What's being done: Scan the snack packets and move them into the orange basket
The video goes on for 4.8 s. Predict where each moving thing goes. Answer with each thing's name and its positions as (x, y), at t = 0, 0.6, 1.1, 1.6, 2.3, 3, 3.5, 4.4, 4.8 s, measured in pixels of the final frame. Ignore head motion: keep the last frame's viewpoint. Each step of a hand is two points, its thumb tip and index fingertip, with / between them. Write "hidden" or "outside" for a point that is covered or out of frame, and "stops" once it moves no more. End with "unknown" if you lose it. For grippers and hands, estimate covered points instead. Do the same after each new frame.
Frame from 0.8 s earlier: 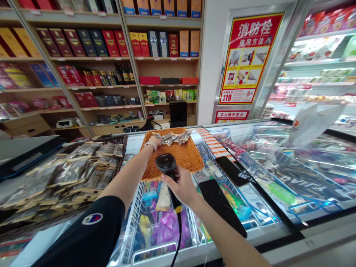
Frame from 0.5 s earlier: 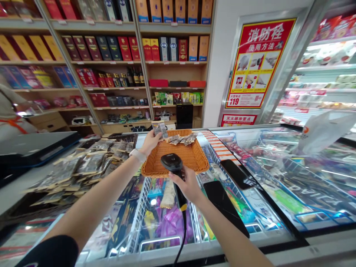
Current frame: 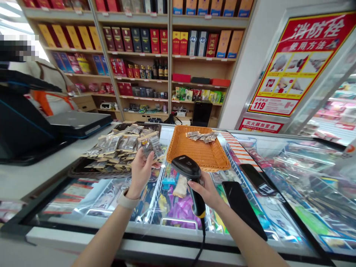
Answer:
black and yellow barcode scanner: (192, 179) (189, 185) (190, 182) (191, 177) (196, 169) (215, 154) (214, 156) (187, 179) (187, 179)
clear snack packet with tan edges: (152, 145) (154, 151) (153, 146) (139, 127) hidden hidden hidden hidden hidden
clear snack packet with tan edges: (192, 135) (192, 135) (192, 135) (192, 135) (192, 135) (195, 132) (200, 132) (156, 145) (155, 145)
left hand: (156, 152)/(148, 155) (152, 154)/(148, 146) (157, 150)/(148, 142) (140, 127)/(137, 126) (178, 135)/(177, 136) (198, 138)/(192, 134) (203, 131)/(198, 134) (156, 152)/(156, 156) (155, 153)/(156, 156)
right hand: (187, 182)/(190, 183) (184, 193)/(188, 192) (184, 188)/(187, 188) (186, 182)/(188, 183) (196, 171)/(193, 175) (212, 150)/(210, 156) (210, 151)/(207, 155) (182, 188)/(183, 185) (184, 188)/(183, 185)

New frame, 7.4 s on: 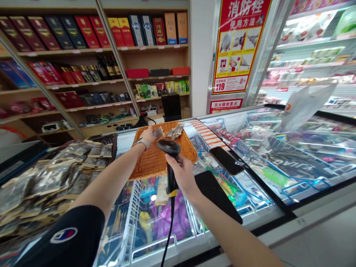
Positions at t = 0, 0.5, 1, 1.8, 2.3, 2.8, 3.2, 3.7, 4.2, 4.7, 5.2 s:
black and yellow barcode scanner: (171, 157) (154, 174) (147, 196) (143, 203) (136, 207) (132, 210) (156, 171) (175, 156) (174, 155) (149, 182) (140, 202)
clear snack packet with tan edges: (157, 133) (114, 150) (94, 181) (91, 184) (60, 168) (36, 155) hidden hidden hidden hidden hidden
clear snack packet with tan edges: hidden hidden hidden hidden (164, 136) (164, 136) (164, 136) (151, 140) (131, 145) (102, 153) (100, 167)
left hand: (157, 139)/(153, 132) (118, 142)/(112, 136) (99, 168)/(98, 162) (101, 170)/(98, 163) unknown
right hand: (166, 155)/(168, 164) (149, 178)/(153, 183) (136, 211)/(144, 202) (129, 224)/(138, 207) (131, 214)/(138, 216) (129, 225)/(128, 217) (149, 173)/(151, 173) (168, 153)/(168, 152) (167, 154)/(167, 154) (142, 189)/(148, 189) (130, 215)/(138, 212)

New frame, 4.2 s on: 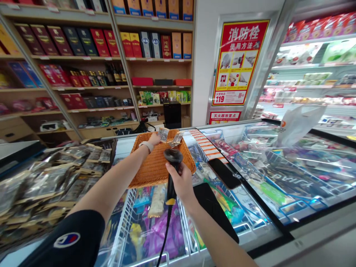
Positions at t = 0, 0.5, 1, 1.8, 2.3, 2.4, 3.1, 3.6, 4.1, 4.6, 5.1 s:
black and yellow barcode scanner: (173, 165) (147, 192) (136, 213) (137, 212) (120, 227) (113, 239) (122, 227) (169, 171) (176, 167) (162, 180) (145, 203)
clear snack packet with tan edges: (132, 153) (104, 159) (100, 174) (103, 175) (26, 156) (16, 158) (30, 162) hidden hidden hidden hidden
clear snack packet with tan edges: (175, 142) (175, 142) (175, 142) (175, 142) (175, 142) (175, 142) (175, 142) (175, 142) (159, 145) (133, 150) (115, 166)
right hand: (166, 163)/(167, 163) (140, 199)/(146, 200) (125, 228)/(133, 224) (125, 226)/(137, 223) (119, 246)/(116, 250) (114, 260)/(109, 264) (113, 250)/(115, 241) (162, 168)/(164, 174) (168, 161)/(170, 166) (151, 182)/(157, 182) (131, 220)/(140, 207)

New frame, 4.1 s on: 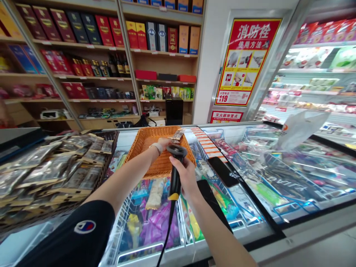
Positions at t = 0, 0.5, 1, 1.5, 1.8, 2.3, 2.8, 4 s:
black and yellow barcode scanner: (176, 162) (162, 174) (145, 194) (145, 197) (145, 197) (144, 196) (135, 202) (173, 166)
clear snack packet with tan edges: (159, 142) (134, 143) (115, 157) (115, 159) (116, 159) (105, 158) (42, 144) hidden
right hand: (170, 156)/(171, 161) (152, 174)/(157, 175) (132, 208)/(140, 197) (130, 213)/(140, 203) (130, 213)/(140, 204) (129, 214)/(140, 203) (125, 217)/(134, 210) (166, 164)/(167, 162)

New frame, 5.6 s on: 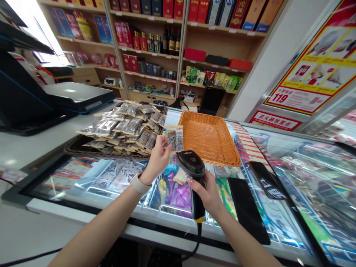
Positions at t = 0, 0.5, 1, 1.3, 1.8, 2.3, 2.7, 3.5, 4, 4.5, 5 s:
black and yellow barcode scanner: (194, 175) (194, 174) (195, 174) (195, 176) (194, 175) (195, 171) (187, 169) (187, 199) (175, 219) (134, 251) outside
clear snack packet with tan edges: (174, 139) (174, 138) (173, 139) (173, 139) (173, 139) (172, 137) (140, 122) hidden hidden hidden hidden
left hand: (170, 145)/(168, 143) (171, 145)/(168, 143) (171, 145)/(168, 143) (171, 146)/(168, 144) (171, 145)/(169, 143) (173, 145)/(168, 143) (156, 132)/(151, 129) (143, 120)/(140, 117) (135, 153)/(140, 141) (113, 189)/(119, 177) (111, 194)/(117, 188)
right hand: (186, 178)/(187, 177) (186, 177)/(186, 175) (187, 178)/(188, 177) (186, 180)/(187, 179) (185, 180)/(187, 178) (189, 172)/(188, 172) (177, 171)/(180, 170) (176, 200)/(178, 194) (161, 220)/(170, 213) (108, 262)/(136, 237) outside/(126, 251)

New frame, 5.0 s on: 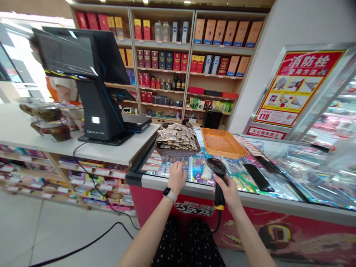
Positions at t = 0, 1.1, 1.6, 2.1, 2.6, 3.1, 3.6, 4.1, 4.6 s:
black and yellow barcode scanner: (218, 175) (214, 163) (215, 165) (217, 167) (219, 168) (211, 169) stops
clear snack packet with tan edges: hidden hidden (169, 137) (180, 139) (191, 150) stops
left hand: (182, 170)/(185, 167) (170, 138)/(165, 137) (173, 138)/(167, 143) (181, 143)/(174, 147) (194, 156)/(187, 155) stops
right hand: (214, 175)/(212, 177) (211, 164)/(210, 167) (209, 166)/(208, 168) (214, 168)/(212, 170) (216, 169)/(214, 172) (208, 168)/(206, 173) (205, 171)/(207, 178) stops

